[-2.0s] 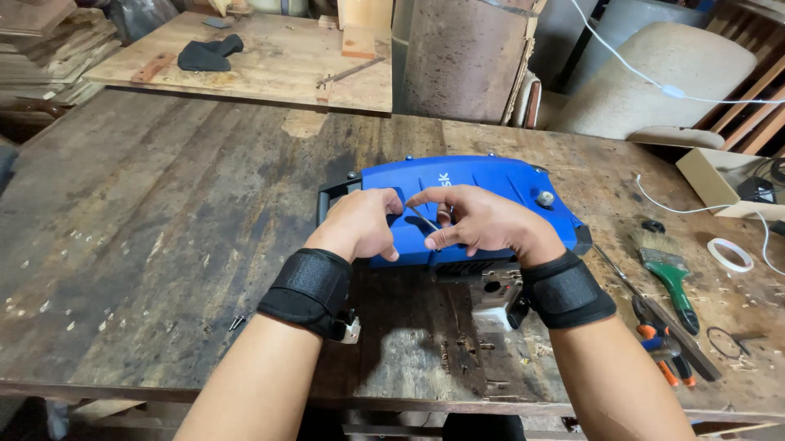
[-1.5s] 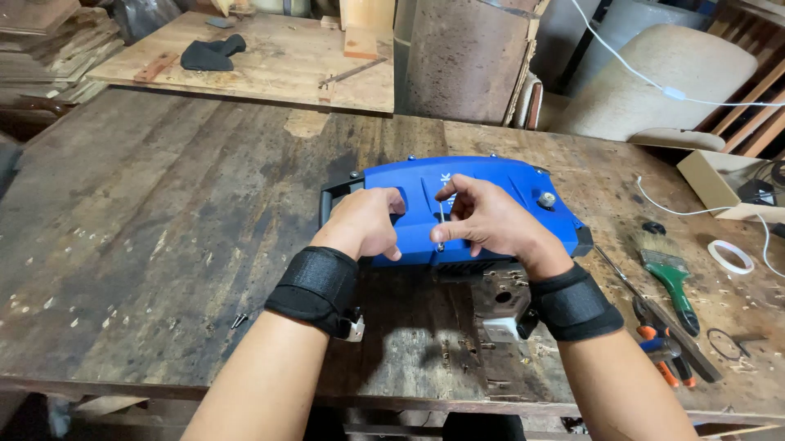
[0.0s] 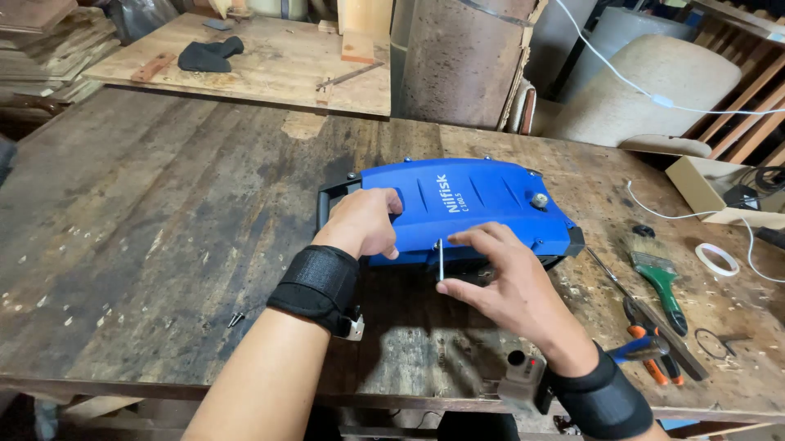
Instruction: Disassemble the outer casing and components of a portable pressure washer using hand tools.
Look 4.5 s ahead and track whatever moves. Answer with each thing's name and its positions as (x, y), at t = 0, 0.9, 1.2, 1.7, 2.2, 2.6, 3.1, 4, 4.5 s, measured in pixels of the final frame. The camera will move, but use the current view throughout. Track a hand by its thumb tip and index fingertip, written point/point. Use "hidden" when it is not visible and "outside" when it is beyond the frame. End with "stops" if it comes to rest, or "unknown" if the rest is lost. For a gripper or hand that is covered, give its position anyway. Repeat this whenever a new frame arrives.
silver hex key: (440, 260) (402, 217) (424, 221) (437, 227) (451, 229) (460, 246) (431, 260) (438, 229) (454, 238)
right hand: (444, 286)/(457, 244) (406, 225)/(430, 202) (419, 217)/(429, 195) (438, 211)/(438, 199) (469, 229)/(466, 209) (487, 263)/(490, 250) (431, 284)/(448, 235) (438, 216)/(437, 198) (471, 240)/(466, 235)

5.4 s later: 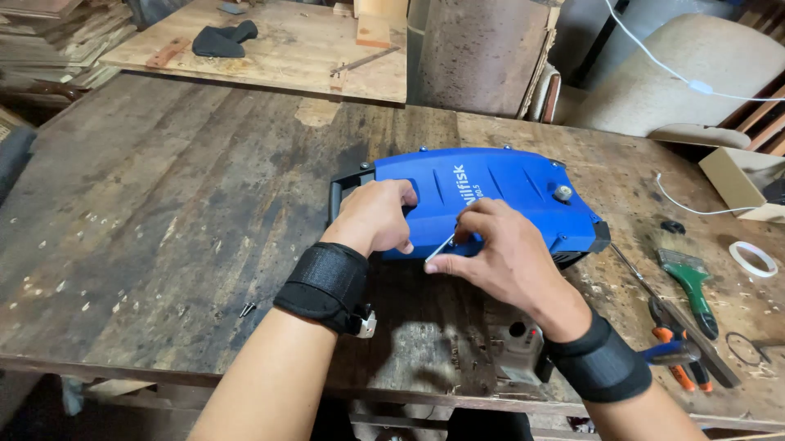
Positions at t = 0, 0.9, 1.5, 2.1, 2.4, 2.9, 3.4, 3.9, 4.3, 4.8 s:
silver hex key: (440, 249) (462, 231) (470, 233) (473, 246) (460, 259) (434, 247) (418, 232) (427, 230) (439, 238) (457, 237)
right hand: (432, 271)/(459, 240) (465, 215)/(468, 204) (484, 239)/(485, 221) (508, 279)/(490, 250) (470, 287)/(463, 256) (424, 265)/(458, 206) (416, 242)/(463, 220) (417, 231)/(457, 218) (434, 222)/(457, 212) (455, 247)/(464, 214)

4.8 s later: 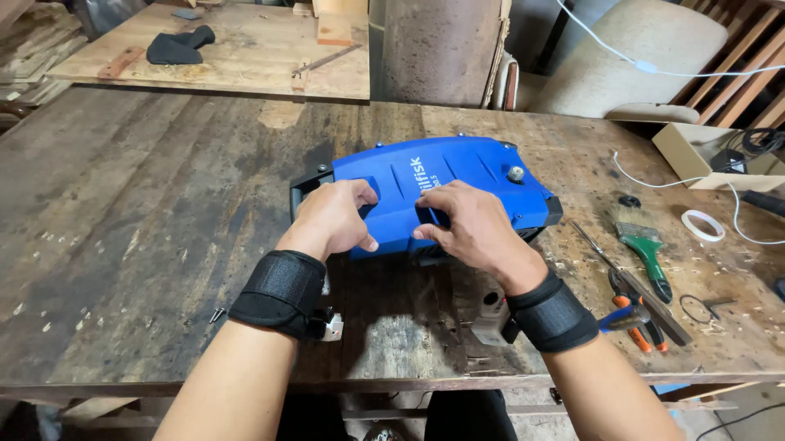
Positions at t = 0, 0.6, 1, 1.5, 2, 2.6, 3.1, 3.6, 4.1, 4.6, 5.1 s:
blue Nilfisk pressure washer: (427, 192) (428, 203) (426, 202) (428, 202) (430, 210) (421, 196) (428, 190) stops
silver hex key: (417, 227) (451, 376) (448, 363) (500, 317) (504, 284) (494, 280) (496, 276) (502, 282) (508, 287) (517, 280) (519, 280)
silver socket screw: (406, 224) (395, 213) stops
silver socket screw: (215, 315) (215, 315) (215, 315) (215, 315) (215, 315) hidden hidden hidden hidden hidden (501, 226)
left hand: (373, 251)/(371, 198) (374, 261)/(373, 209) (358, 242)/(361, 194) (322, 225)/(324, 194) (194, 298)/(189, 277) (219, 317)/(208, 316) (252, 292)/(248, 291) (419, 244)/(426, 229) (500, 225)/(500, 218) stops
right hand: (415, 236)/(422, 204) (474, 364)/(484, 340) (470, 383)/(459, 367) (524, 320)/(526, 309) (524, 284)/(531, 279) (511, 287)/(516, 280) (513, 282)/(517, 278) (516, 286)/(520, 279) (514, 289)/(521, 285) (521, 286)/(528, 281) (523, 285)/(533, 281)

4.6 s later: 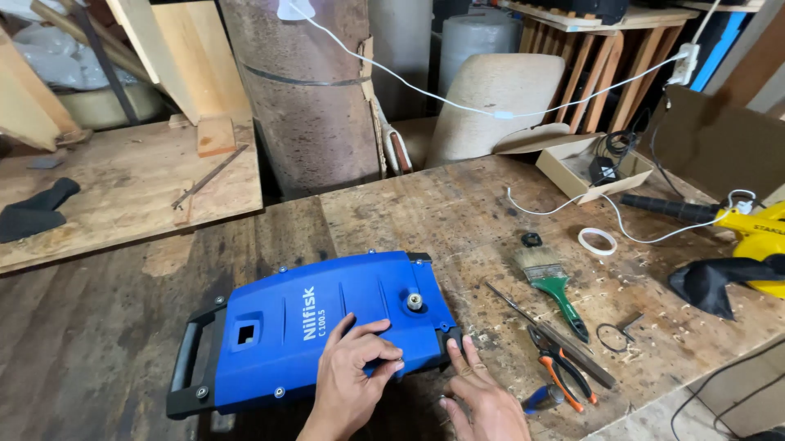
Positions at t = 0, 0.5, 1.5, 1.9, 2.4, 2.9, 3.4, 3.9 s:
left hand: (397, 364)/(396, 358) (398, 362)/(399, 358) (401, 373)/(407, 369) (399, 376)/(406, 372) (389, 387)/(403, 337) (375, 370)/(394, 313) (371, 390)/(395, 320) (379, 397)/(392, 321)
right hand: (449, 405)/(454, 397) (450, 405)/(457, 398) (448, 410)/(452, 397) (447, 410)/(451, 397) (448, 408)/(453, 395) (441, 411)/(446, 402) (435, 423)/(439, 413) (422, 425)/(428, 416)

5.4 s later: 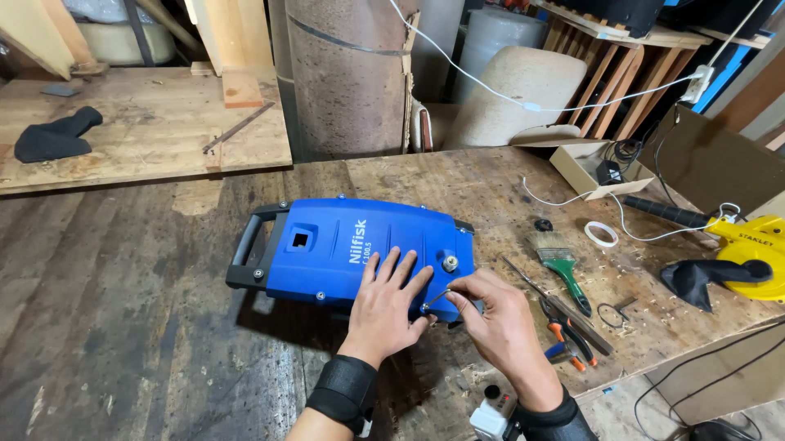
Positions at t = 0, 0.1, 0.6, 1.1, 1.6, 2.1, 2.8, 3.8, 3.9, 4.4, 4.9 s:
silver hex key: (438, 298) (438, 296) (432, 298) (430, 296) (427, 295) (429, 295) (424, 289) (437, 294) (432, 299) (437, 297) (440, 303)
left hand: (431, 319)/(430, 267) (431, 320)/(430, 267) (433, 321)/(431, 268) (425, 323)/(425, 282) (424, 322)/(423, 281) (423, 320)/(420, 282) (426, 309)/(424, 296) (429, 313)/(427, 306) stops
right hand: (453, 297)/(453, 288) (451, 296)/(451, 288) (441, 298)/(439, 285) (441, 299)/(437, 283) (428, 292)/(426, 277) (440, 295)/(439, 285) (430, 289)/(437, 281) (439, 294)/(438, 283) (437, 296)/(442, 296) (456, 306)/(441, 292) (459, 315)/(439, 292)

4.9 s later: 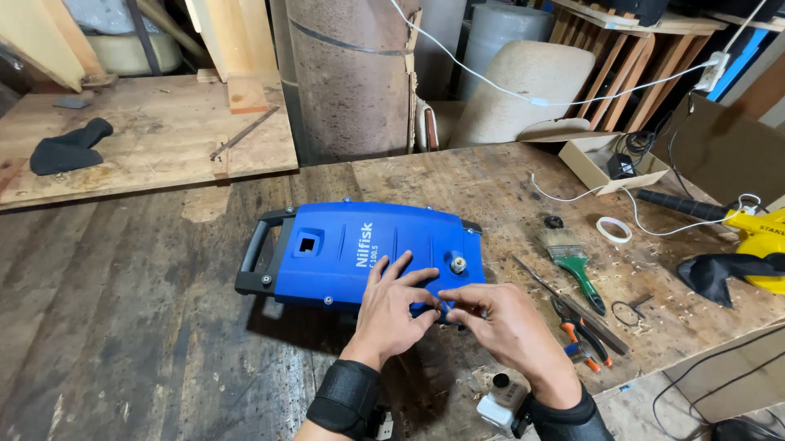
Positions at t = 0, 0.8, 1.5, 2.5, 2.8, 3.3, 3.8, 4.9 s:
right hand: (465, 317)/(445, 294) (441, 306)/(434, 286) (442, 309)/(447, 292) (448, 291)/(439, 277) (448, 294)/(457, 295) (461, 311)/(449, 297) (440, 297)/(456, 305) (451, 312)/(444, 297)

